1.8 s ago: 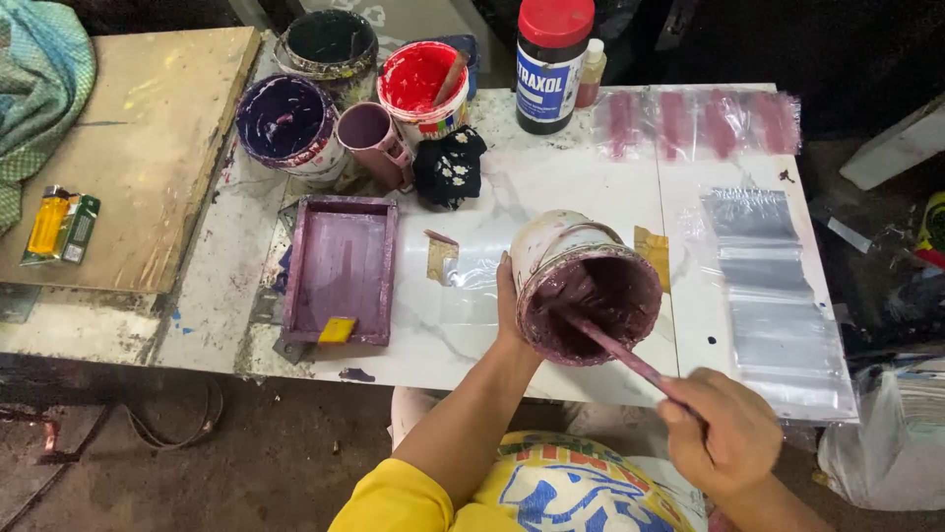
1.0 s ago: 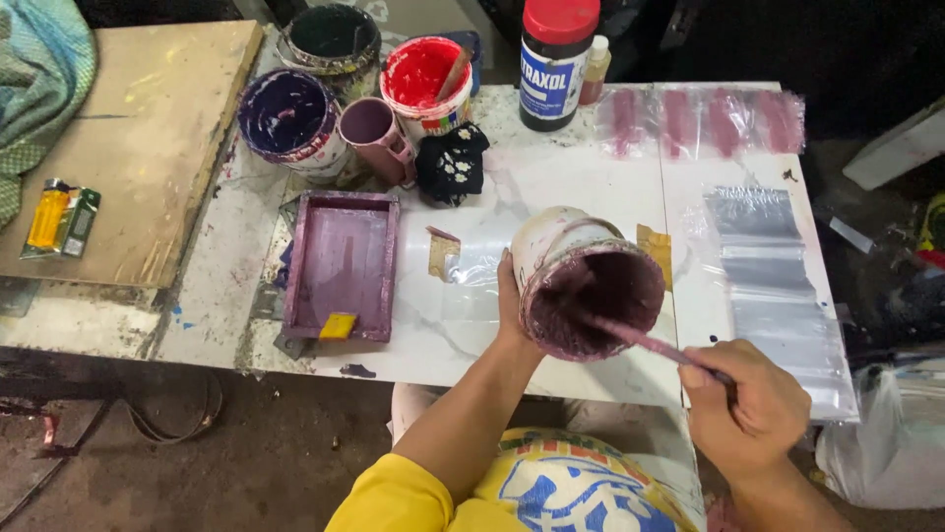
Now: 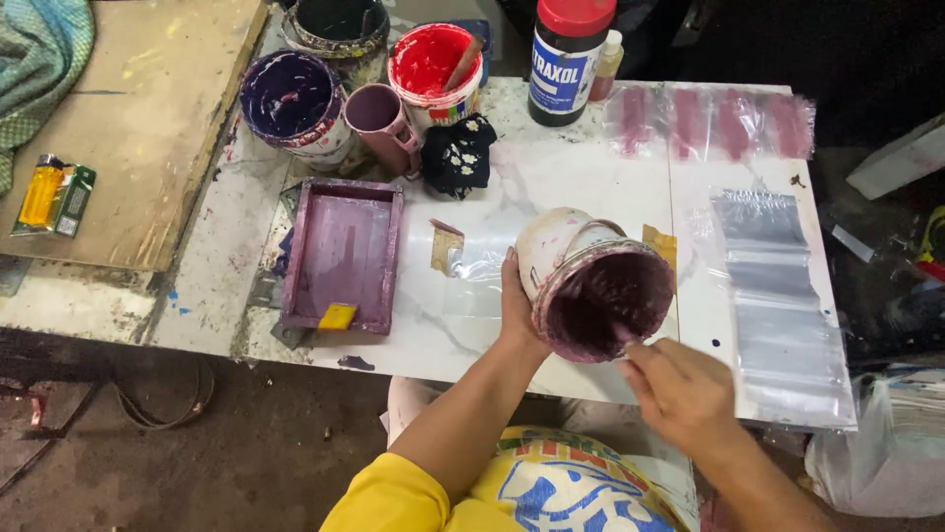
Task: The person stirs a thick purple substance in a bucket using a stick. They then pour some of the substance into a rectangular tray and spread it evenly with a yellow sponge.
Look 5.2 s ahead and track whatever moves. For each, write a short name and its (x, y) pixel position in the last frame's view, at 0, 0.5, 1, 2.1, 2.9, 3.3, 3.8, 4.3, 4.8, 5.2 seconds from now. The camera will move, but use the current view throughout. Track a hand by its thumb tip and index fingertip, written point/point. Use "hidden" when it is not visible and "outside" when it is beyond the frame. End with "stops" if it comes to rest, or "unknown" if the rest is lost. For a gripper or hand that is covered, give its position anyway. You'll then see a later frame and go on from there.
white bucket of mauve paint: (595, 287) (577, 280) (490, 290) (430, 305) (455, 272) (469, 277) stops
paint-coated stirring stick: (628, 340) (604, 339) (529, 351) (476, 365) (520, 308) (533, 315) stops
tall pink plastic mug: (384, 129) (384, 129) (384, 129) (385, 125) (598, 227) (587, 226) (592, 218) (591, 221) (592, 219) (586, 205)
left hand: (512, 250)/(557, 244) (492, 249)/(547, 240) (388, 264)/(459, 249) (330, 302)/(400, 275) (369, 281)/(421, 241) (385, 281)/(439, 241) (388, 279)/(439, 238) (388, 278)/(436, 241) (390, 279)/(437, 241) (391, 280)/(431, 235)
right hand: (624, 363)/(628, 350) (612, 371)/(619, 354) (598, 206)/(593, 197) (421, 150)/(421, 161) (632, 290)/(639, 288) (608, 292)/(618, 286) (603, 287)/(616, 282) (602, 287)/(615, 290) (605, 284)/(619, 290) (635, 266)/(637, 273)

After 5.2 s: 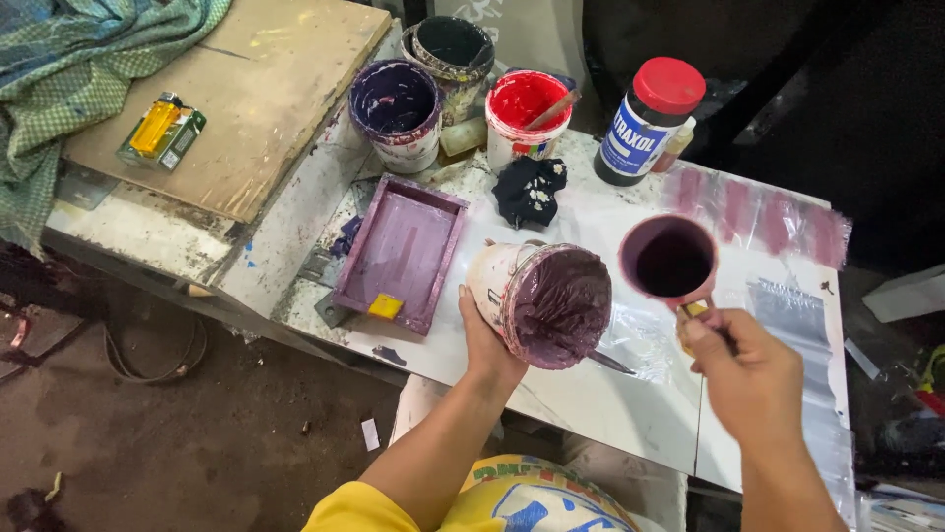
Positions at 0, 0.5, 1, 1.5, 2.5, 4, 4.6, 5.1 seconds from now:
white bucket of mauve paint: (539, 303) (492, 336) (472, 313) (472, 309) (596, 321) (599, 320) (594, 325) (595, 327)
paint-coated stirring stick: (592, 355) (538, 397) (518, 372) (524, 365) (625, 380) (673, 375) (648, 409) (647, 391)
tall pink plastic mug: (670, 262) (521, 178) (477, 156) (470, 164) stops
left hand: (463, 287)/(504, 255) (399, 305)/(455, 304) (372, 285)/(435, 281) (376, 282)/(440, 282) (513, 279)/(569, 274) (516, 274)/(573, 273) (515, 276)/(567, 279) (519, 275)/(571, 281)
right hand: (695, 328)/(695, 335) (544, 213)/(541, 220) (492, 187)/(488, 194) (524, 202)/(524, 195) (638, 403)/(629, 384) (701, 419)/(697, 405) (687, 437)/(675, 424) (673, 412)/(670, 403)

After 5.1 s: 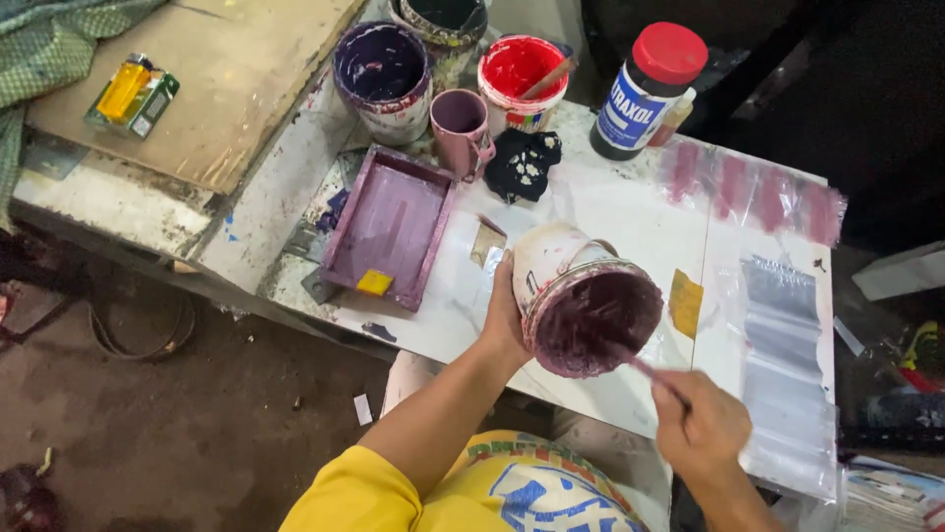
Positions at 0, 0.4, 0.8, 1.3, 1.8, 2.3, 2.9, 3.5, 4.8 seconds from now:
paint-coated stirring stick: (638, 364) (631, 366) (613, 369) (638, 349) (620, 363) (623, 366) (624, 378) (636, 349) (634, 367)
right hand: (663, 384)/(661, 375) (640, 383)/(640, 368) (634, 392)/(627, 378) (639, 371)/(641, 357) (633, 384)/(629, 373) (650, 392)/(639, 373) (655, 401)/(647, 386) (637, 376)/(645, 363) (645, 396)/(647, 380)

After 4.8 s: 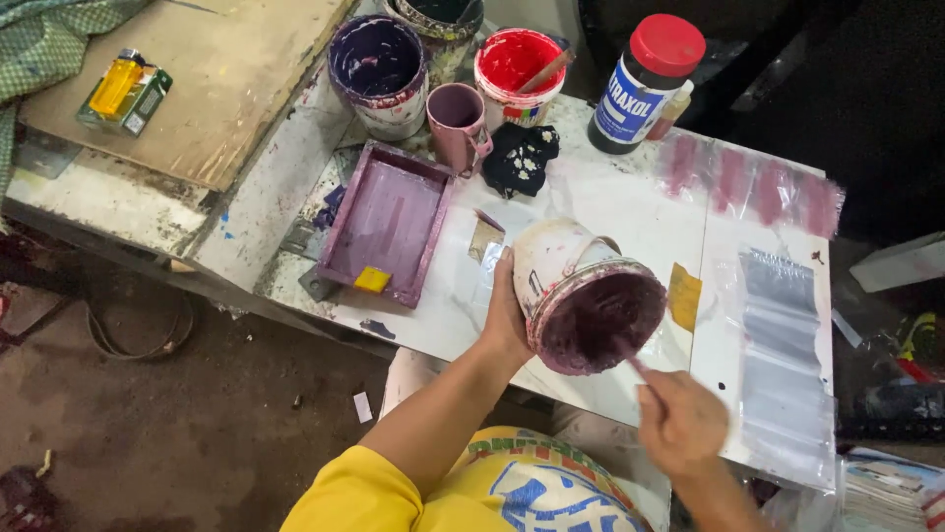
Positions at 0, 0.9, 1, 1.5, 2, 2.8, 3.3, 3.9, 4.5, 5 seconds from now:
paint-coated stirring stick: (633, 361) (615, 372) (636, 350) (660, 357) (628, 358) (608, 367) (603, 372) (657, 357) (654, 346) (632, 357)
left hand: (508, 245)/(562, 248) (509, 245)/(563, 250) (510, 249)/(566, 259) (509, 250)/(563, 260) (512, 249)/(562, 259) (522, 254)/(576, 266) (508, 250)/(562, 261) stops
right hand: (645, 389)/(647, 373) (632, 394)/(630, 383) (651, 366)/(645, 351) (679, 375)/(672, 362) (663, 380)/(654, 368) (606, 378)/(604, 362) (619, 398)/(612, 386) (678, 386)/(671, 370) (662, 370)/(662, 359) (640, 374)/(638, 363)

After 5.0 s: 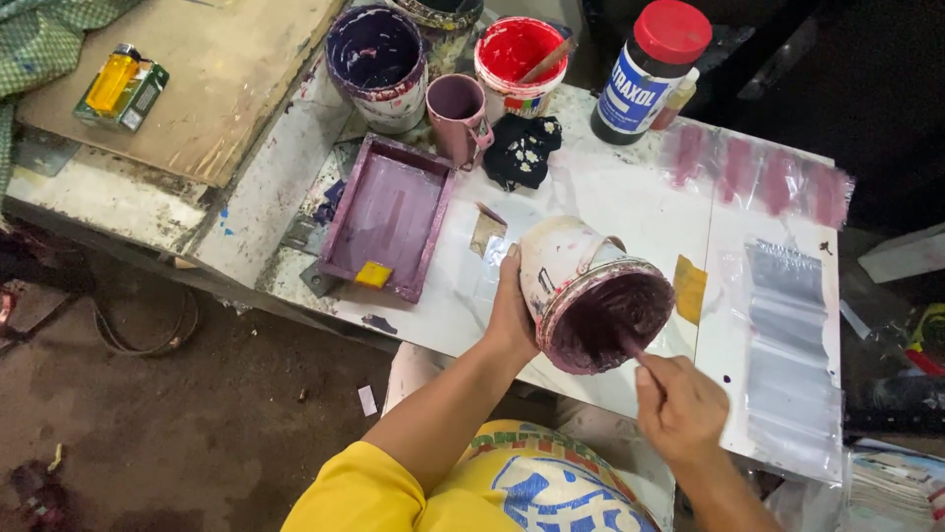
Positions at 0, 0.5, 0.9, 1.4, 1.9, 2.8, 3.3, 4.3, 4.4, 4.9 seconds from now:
white bucket of mauve paint: (596, 296) (594, 295) (599, 297) (598, 299) (596, 288) (653, 310) (664, 319) (658, 322) stops
paint-coated stirring stick: (636, 352) (622, 354) (623, 351) (622, 352) (651, 349) (670, 378) (711, 384) (668, 384) (686, 381) (673, 396)
left hand: (518, 244)/(566, 251) (513, 245)/(567, 244) (520, 244)/(574, 247) (521, 245)/(576, 249) (518, 240)/(564, 251) (580, 248)/(633, 261) (602, 257)/(655, 266) (601, 262)/(648, 278) (592, 263)/(641, 278) (594, 258)/(646, 270)
right hand: (645, 369)/(642, 358) (637, 372)/(630, 358) (633, 373)/(630, 359) (640, 374)/(630, 360) (674, 386)/(675, 370) (682, 402)/(675, 386) (753, 434)/(737, 415) (671, 409)/(672, 393) (699, 402)/(690, 384) (706, 436)/(687, 422)

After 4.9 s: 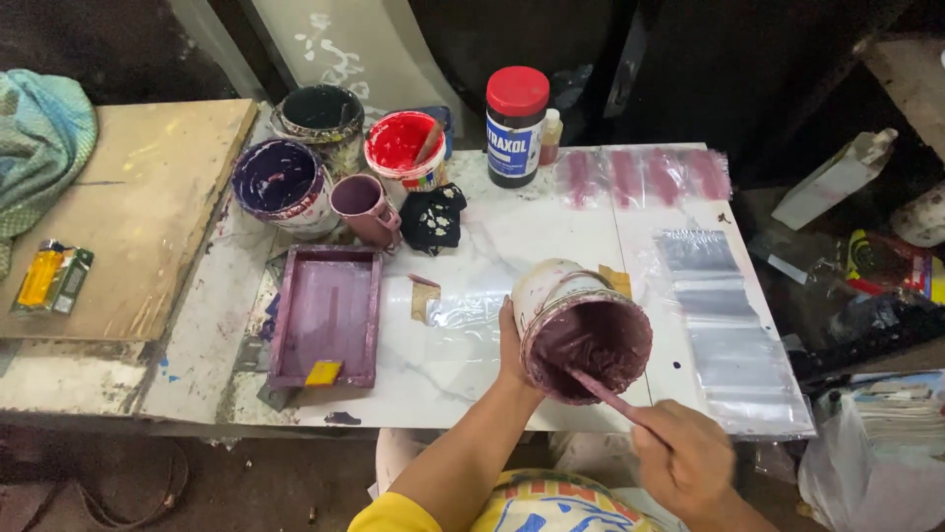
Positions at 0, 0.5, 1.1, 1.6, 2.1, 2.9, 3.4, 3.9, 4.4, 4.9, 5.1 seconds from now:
paint-coated stirring stick: (608, 396) (631, 370) (603, 379) (613, 386) (617, 387) (593, 388) (619, 377) (614, 378) (641, 361) (600, 388) (636, 371)
left hand: (510, 291)/(560, 287) (507, 295)/(558, 289) (498, 299)/(550, 291) (496, 295)/(540, 290) (493, 293)/(538, 284) (484, 297)/(538, 288) stops
right hand: (645, 424)/(628, 416) (652, 390)/(646, 381) (614, 395)/(606, 383) (634, 405)/(624, 390) (647, 408)/(632, 392) (608, 407)/(598, 392) (635, 394)/(616, 375) (657, 407)/(636, 397) (664, 402)/(658, 386) (622, 405)/(615, 395) (653, 383)/(647, 372)

